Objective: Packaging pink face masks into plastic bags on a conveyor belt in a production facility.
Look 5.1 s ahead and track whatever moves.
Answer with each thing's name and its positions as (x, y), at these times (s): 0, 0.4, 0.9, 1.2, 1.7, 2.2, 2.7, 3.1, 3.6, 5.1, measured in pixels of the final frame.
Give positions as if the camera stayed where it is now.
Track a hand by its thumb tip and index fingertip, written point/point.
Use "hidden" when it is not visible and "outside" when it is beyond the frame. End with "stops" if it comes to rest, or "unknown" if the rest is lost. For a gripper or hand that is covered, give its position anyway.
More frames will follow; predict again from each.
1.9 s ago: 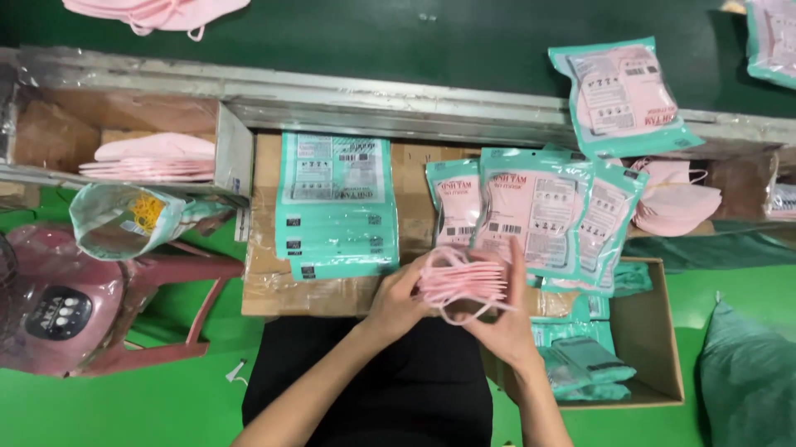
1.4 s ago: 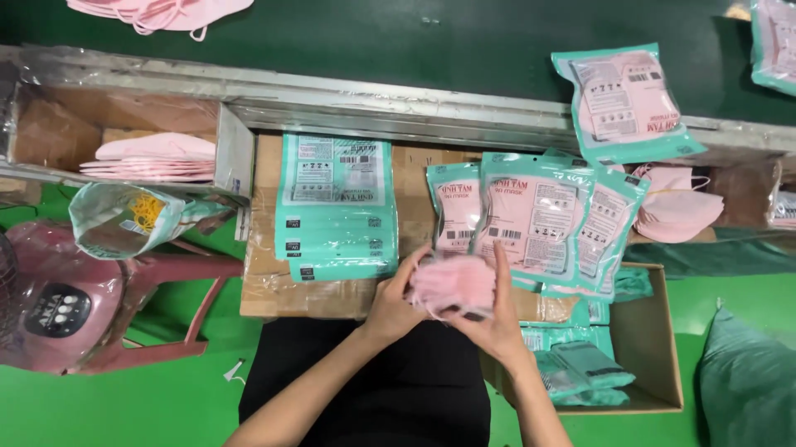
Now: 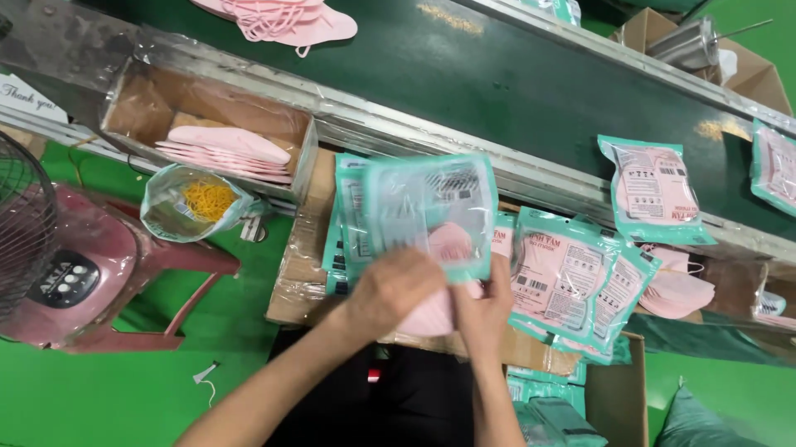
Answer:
stack of pink face masks: (435, 283) (448, 267) (423, 248) hidden hidden hidden hidden hidden hidden hidden
teal plastic mask bag: (425, 217) (411, 217) (433, 249) (463, 290) (463, 321) (450, 314) (439, 322) (443, 321) (444, 316) (452, 324)
left hand: (425, 281)/(435, 271) (425, 277)/(423, 259) (475, 389)/(466, 377) (455, 290)/(452, 271) (434, 294)/(431, 281) (441, 306)/(438, 292) (452, 323)/(451, 305) (444, 309)/(443, 300) (455, 318)/(449, 302) (424, 311)/(425, 302)
right hand: (453, 273)/(465, 259) (463, 265)/(475, 245) (471, 287)/(473, 279) (493, 302)/(505, 282) (520, 296)/(517, 288) (485, 318)/(489, 317) (469, 327)/(475, 318) (465, 331)/(469, 323) (456, 329)/(467, 325) (500, 311)/(505, 308)

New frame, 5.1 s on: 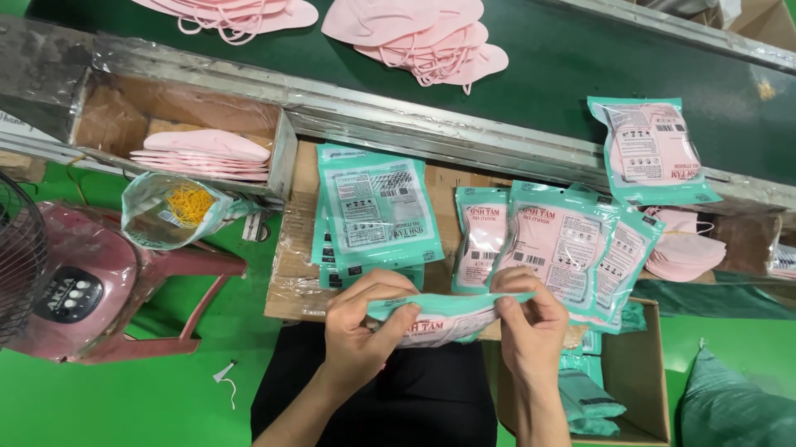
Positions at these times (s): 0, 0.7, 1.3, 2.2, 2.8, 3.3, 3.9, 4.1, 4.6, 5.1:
teal plastic mask bag: (445, 318) (447, 318) (452, 324) (440, 322) (429, 317) stops
left hand: (415, 308)/(415, 299) (435, 320)/(434, 310) (436, 332)/(435, 312) (434, 318)/(432, 300) (440, 322)/(436, 303) (436, 315)/(434, 300) stops
right hand: (498, 300)/(502, 297) (483, 313)/(488, 315) (471, 331)/(477, 319) (469, 312)/(477, 299) (459, 314)/(460, 299) (451, 317)/(457, 305) (451, 311)/(454, 294) (453, 309)/(454, 290) (446, 310)/(449, 292) (449, 312)/(456, 299)

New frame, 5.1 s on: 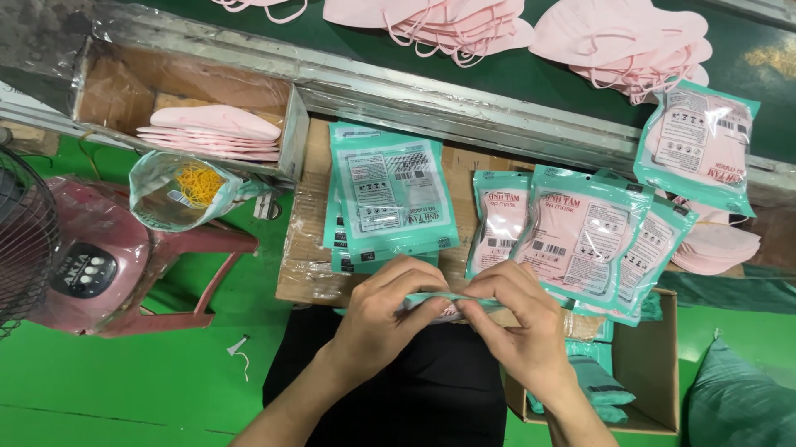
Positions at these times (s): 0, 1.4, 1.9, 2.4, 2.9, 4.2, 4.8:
teal plastic mask bag: (445, 305) (442, 336) (520, 338) (562, 307) (707, 220) stops
filled teal mask bag: (696, 145) (696, 145) (696, 145) (696, 145) (741, 179) (684, 220) (684, 220)
stack of pink face masks: (621, 42) (621, 42) (621, 42) (621, 42) (621, 42) outside (471, 183)
left hand: (445, 303)/(442, 288) (460, 329)/(458, 307) (483, 311)/(479, 302) (478, 275)/(479, 259) (672, 160)/(717, 82) (738, 177)/(755, 108) (536, 187)/(534, 145)
right hand: (461, 304)/(468, 292) (488, 319)/(495, 302) (530, 321)/(542, 315) (542, 328)/(572, 283) (794, 209)/outside outside (727, 238)/outside

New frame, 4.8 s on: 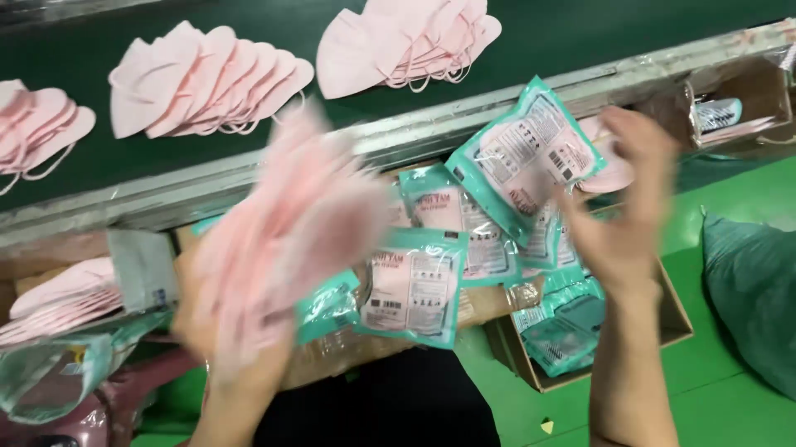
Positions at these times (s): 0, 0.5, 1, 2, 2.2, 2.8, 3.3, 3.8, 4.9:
teal plastic mask bag: (412, 286) (412, 286) (423, 262) (399, 221) stops
filled teal mask bag: (525, 156) (750, 10) hidden hidden hidden hidden hidden hidden outside
stack of pink face masks: (289, 236) (334, 293) (366, 334) (425, 297) (419, 288) (408, 305) (408, 324) (374, 288) (155, 285)
right hand: (549, 184)/(594, 114) (741, 46)/outside (452, 294)/(477, 265) (448, 336)/(484, 236) (438, 328)/(486, 235) (425, 356)/(457, 261) (414, 345)/(429, 267) (398, 313)/(402, 270) (718, 6)/(774, 31)

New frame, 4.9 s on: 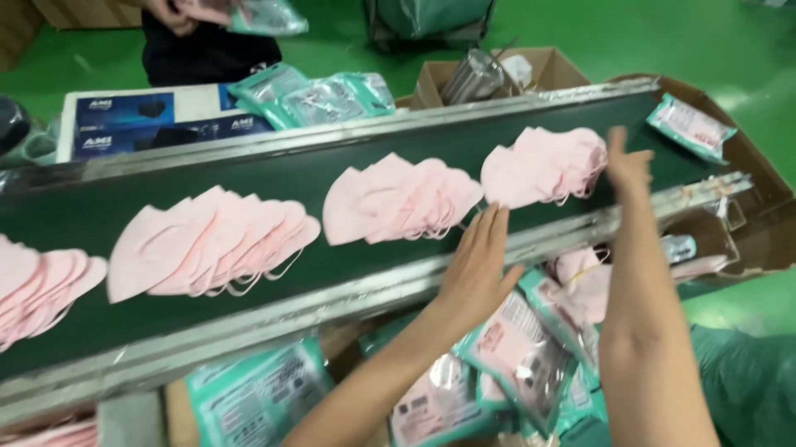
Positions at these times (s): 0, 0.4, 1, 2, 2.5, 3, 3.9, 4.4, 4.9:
stack of pink face masks: (545, 168) (535, 175) (367, 439) (359, 396) outside outside outside (283, 410) hidden
teal plastic mask bag: (261, 395) (261, 395) (261, 395) (213, 397) (202, 442) (230, 431) (259, 394) (206, 401) outside
left hand: (519, 267)/(498, 207) (499, 216)/(504, 171) outside/(318, 425) outside outside outside outside outside/(258, 438) outside
right hand: (601, 133)/(647, 149) (552, 196)/(567, 150) outside/(403, 370) (375, 385)/(369, 360) (327, 415)/(315, 392) outside/(328, 421) (324, 441)/(332, 414) outside/(317, 437) outside

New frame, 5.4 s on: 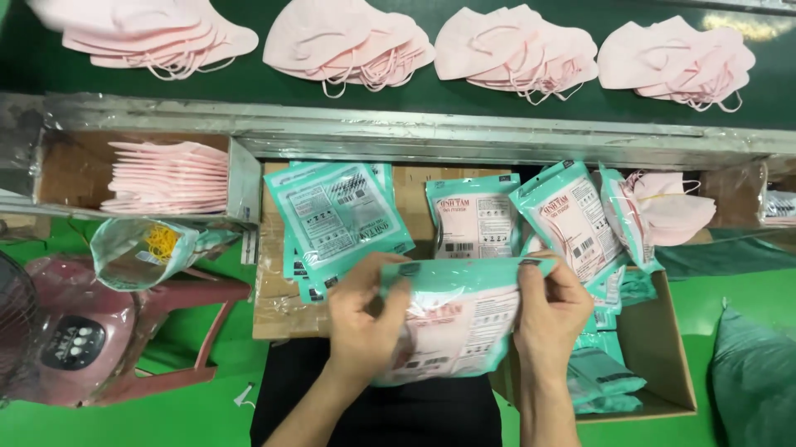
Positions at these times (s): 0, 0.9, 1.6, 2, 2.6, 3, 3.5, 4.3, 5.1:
teal plastic mask bag: (454, 317) (475, 224) (467, 213) stops
stack of pink face masks: (674, 62) (680, 101) (491, 283) (459, 301) (471, 273) (389, 291) (399, 281) (364, 243) hidden
teal plastic mask bag: (338, 221) (338, 221) (338, 221) (338, 221) (340, 210) (342, 218) (388, 205) (376, 247) (402, 303)
left hand: (403, 283)/(402, 273) (507, 311)/(506, 249) (459, 303)/(448, 266) (458, 321)/(426, 261) (374, 271)/(374, 255) (360, 272)/(362, 252) (369, 278)/(347, 243) (431, 322)/(448, 320) (408, 296)/(409, 281)
right hand: (520, 269)/(517, 265) (738, 93)/outside (504, 318)/(527, 264) (445, 334)/(493, 259) (499, 270)/(503, 251) (417, 252)/(418, 254) (441, 246)/(450, 228) (425, 281)/(422, 277) (434, 322)/(450, 309)

